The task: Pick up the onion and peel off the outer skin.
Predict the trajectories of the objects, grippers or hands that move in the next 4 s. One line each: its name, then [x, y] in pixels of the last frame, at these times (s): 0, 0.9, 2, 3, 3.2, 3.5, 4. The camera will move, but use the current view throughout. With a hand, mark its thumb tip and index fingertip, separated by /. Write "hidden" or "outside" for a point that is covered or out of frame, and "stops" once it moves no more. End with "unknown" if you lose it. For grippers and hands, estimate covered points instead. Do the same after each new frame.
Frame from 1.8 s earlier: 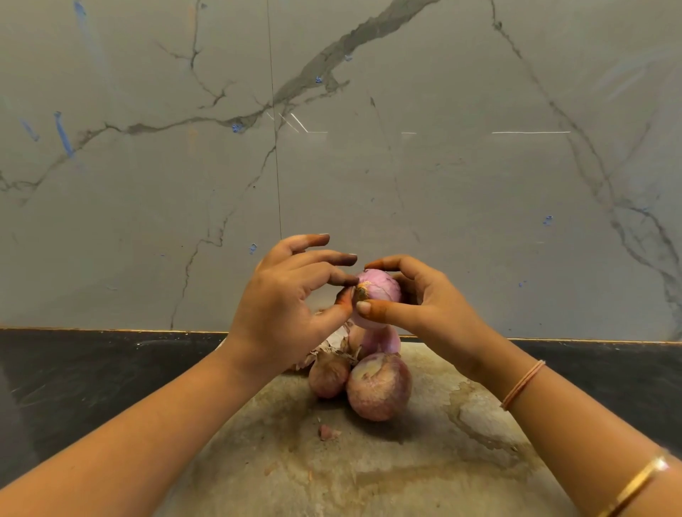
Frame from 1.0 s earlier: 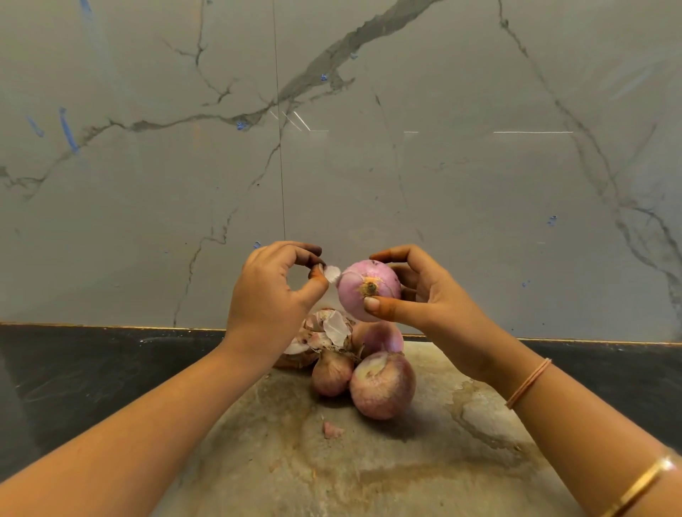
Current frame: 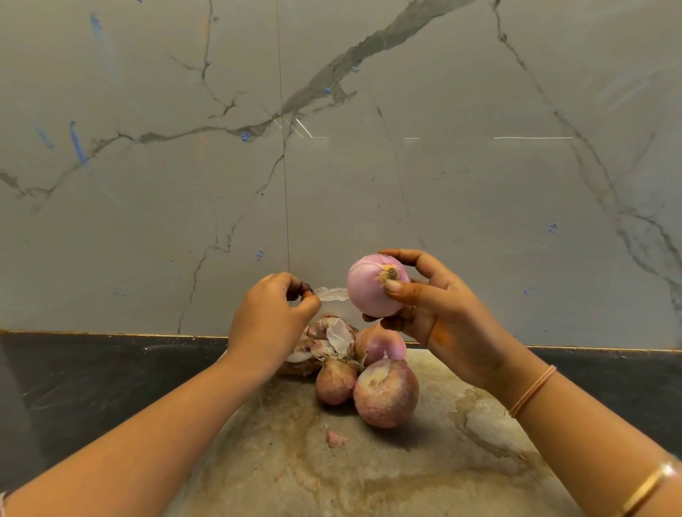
left hand: [311, 289]/[310, 291] [359, 291]/[363, 270] [349, 283]/[350, 282] [358, 282]/[352, 275] [352, 277]/[347, 274] [347, 269]/[341, 272] [311, 271]/[315, 280]
right hand: [385, 289]/[371, 257] [374, 300]/[378, 262] [367, 307]/[373, 269] [371, 297]/[372, 268] [371, 299]/[370, 266] [373, 303]/[373, 264] [386, 280]/[384, 251]

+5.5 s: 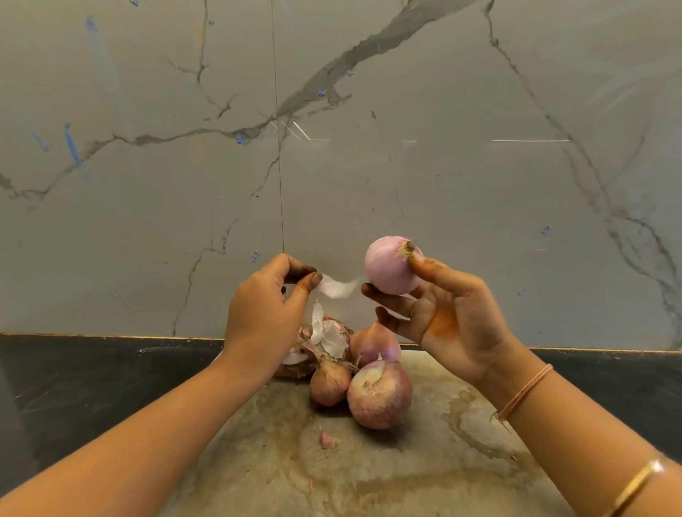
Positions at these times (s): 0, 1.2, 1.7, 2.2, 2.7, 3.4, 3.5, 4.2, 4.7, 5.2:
pink onion: [393, 265] [368, 301] [366, 302] [371, 293] [374, 296] [364, 298] [362, 297] [357, 307] [374, 281] [375, 294]
left hand: [317, 270]/[315, 276] [341, 295]/[350, 276] [349, 304]/[352, 275] [344, 289]/[347, 261] [356, 296]/[353, 284] [330, 277]/[340, 276] [326, 273]/[335, 272] [300, 273]/[312, 270] [263, 268]/[269, 267] [343, 287]/[352, 274]
right hand: [406, 260]/[381, 252] [358, 319]/[354, 278] [357, 317]/[356, 278] [368, 307]/[367, 270] [362, 310]/[369, 272] [350, 313]/[357, 266] [350, 313]/[360, 267] [342, 333]/[345, 273] [372, 302]/[364, 251] [359, 309]/[374, 265]

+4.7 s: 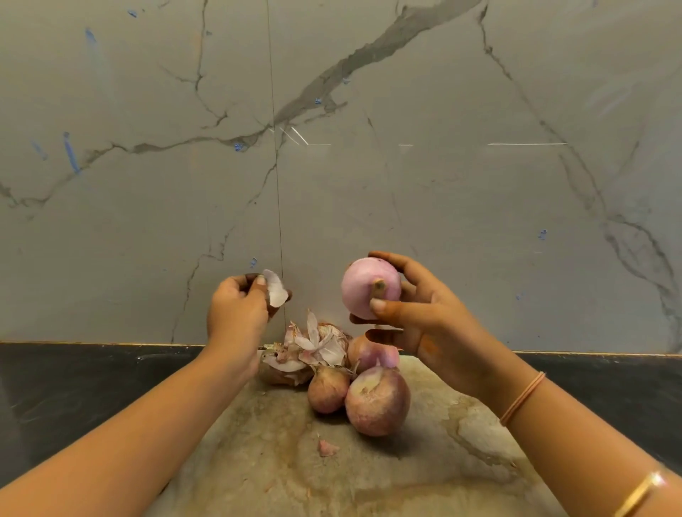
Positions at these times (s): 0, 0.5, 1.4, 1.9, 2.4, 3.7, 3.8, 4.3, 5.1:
pink onion: [371, 287] [373, 300] [371, 306] [369, 316] [358, 323] [368, 305] [369, 306] [366, 310] [360, 302]
left hand: [262, 275]/[267, 273] [340, 293]/[349, 280] [355, 306]/[355, 287] [342, 315]/[341, 311] [324, 286]/[326, 293] [335, 296]/[339, 294] [357, 309]/[350, 300] [345, 316]/[333, 322] [311, 286]/[318, 303]
right hand: [369, 308]/[361, 256] [356, 315]/[371, 271] [348, 325]/[360, 276] [343, 335]/[346, 272] [343, 346]/[335, 284] [349, 325]/[367, 276] [348, 325]/[369, 277] [344, 335]/[357, 281] [349, 327]/[356, 275]

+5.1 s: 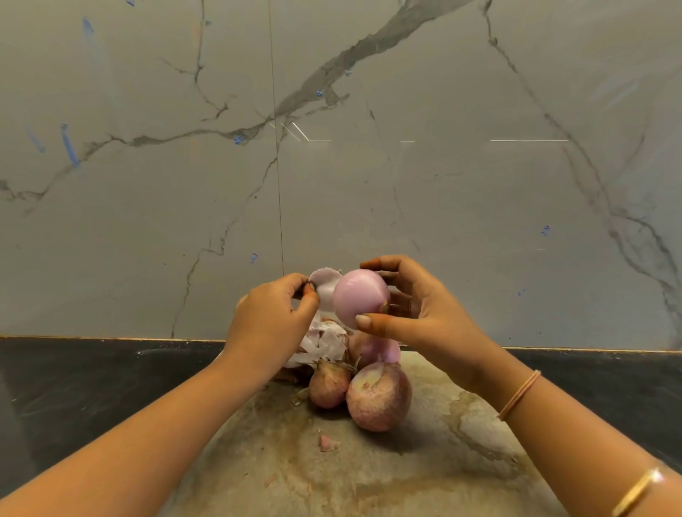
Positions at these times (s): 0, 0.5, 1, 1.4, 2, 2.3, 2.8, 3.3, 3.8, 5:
pink onion: [361, 297] [380, 276] [387, 285] [380, 290] [377, 298] [377, 302] [378, 297] [375, 296] [370, 294] [374, 302]
left hand: [312, 281]/[319, 298] [290, 276]/[293, 290] [367, 298]/[363, 264] [361, 299]/[360, 287] [326, 294]/[335, 283] [344, 282]/[344, 281] [353, 296]/[345, 296] [346, 300]/[334, 310] [346, 293]/[331, 298] [364, 301]/[368, 280]
right hand: [350, 322]/[357, 270] [398, 271]/[366, 269] [403, 263]/[369, 269] [395, 266]/[361, 273] [350, 322]/[376, 263] [346, 324]/[367, 271] [346, 318]/[356, 262] [355, 316]/[356, 254] [346, 321]/[351, 260] [369, 317]/[356, 276]

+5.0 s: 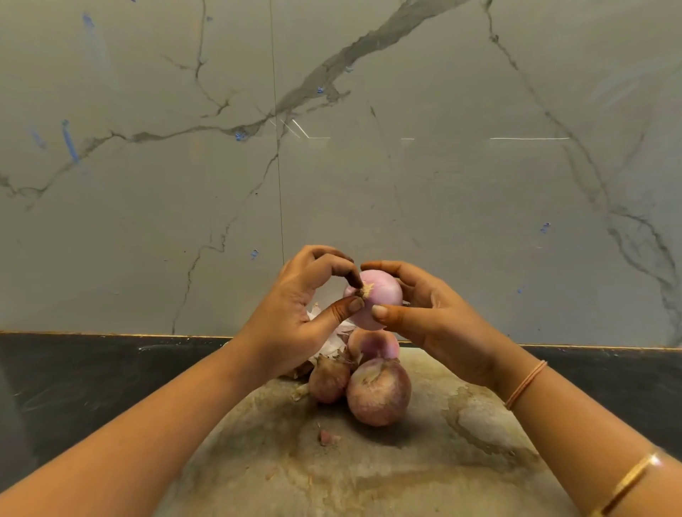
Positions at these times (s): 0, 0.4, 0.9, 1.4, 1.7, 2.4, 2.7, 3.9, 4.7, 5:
left hand: [364, 297]/[369, 276] [364, 298]/[362, 284] [350, 286]/[349, 292] [346, 286]/[348, 293] [346, 287]/[349, 293] [342, 282]/[338, 286] [327, 285]/[343, 282] [345, 297]/[339, 300] [348, 300]/[340, 304] [349, 302]/[336, 306]
right hand: [369, 313]/[356, 273] [374, 311]/[354, 277] [357, 309]/[371, 271] [345, 301]/[383, 260] [344, 305]/[381, 256] [366, 312]/[369, 259] [358, 308]/[370, 262] [361, 305]/[355, 281] [372, 297]/[355, 277] [361, 305]/[354, 275]

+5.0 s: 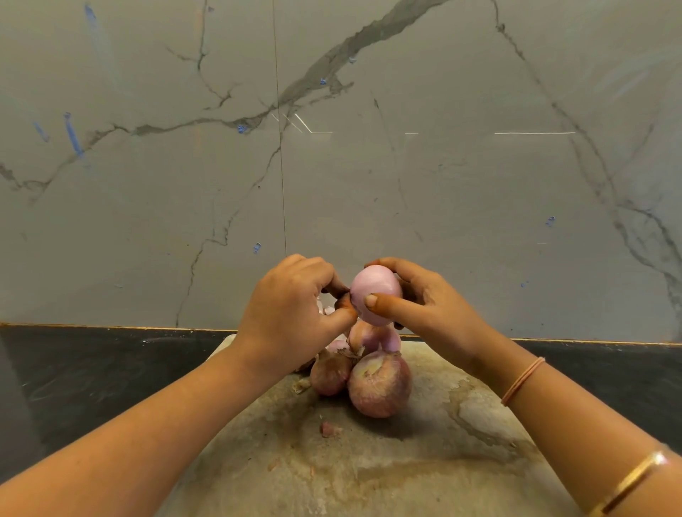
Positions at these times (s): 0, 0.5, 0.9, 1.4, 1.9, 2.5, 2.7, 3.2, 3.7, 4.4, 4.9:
pink onion: [376, 294] [369, 293] [366, 289] [371, 275] [371, 283] [365, 284] [369, 280] [391, 277] [384, 289] [397, 278] [395, 281]
left hand: [352, 295]/[338, 299] [338, 281]/[337, 286] [334, 274]/[335, 280] [309, 258]/[311, 258] [350, 272]/[352, 262] [327, 264]/[338, 266] [318, 259]/[330, 259] [348, 274]/[355, 259] [363, 286]/[363, 275] [338, 267]/[333, 272] [332, 284]/[343, 283]
right hand: [363, 298]/[356, 268] [352, 322]/[362, 267] [351, 325]/[360, 266] [354, 316]/[369, 250] [358, 319]/[365, 264] [353, 320]/[358, 262] [354, 319]/[362, 256] [400, 280]/[372, 259] [399, 288]/[362, 272] [404, 277]/[385, 264] [415, 282]/[370, 261]

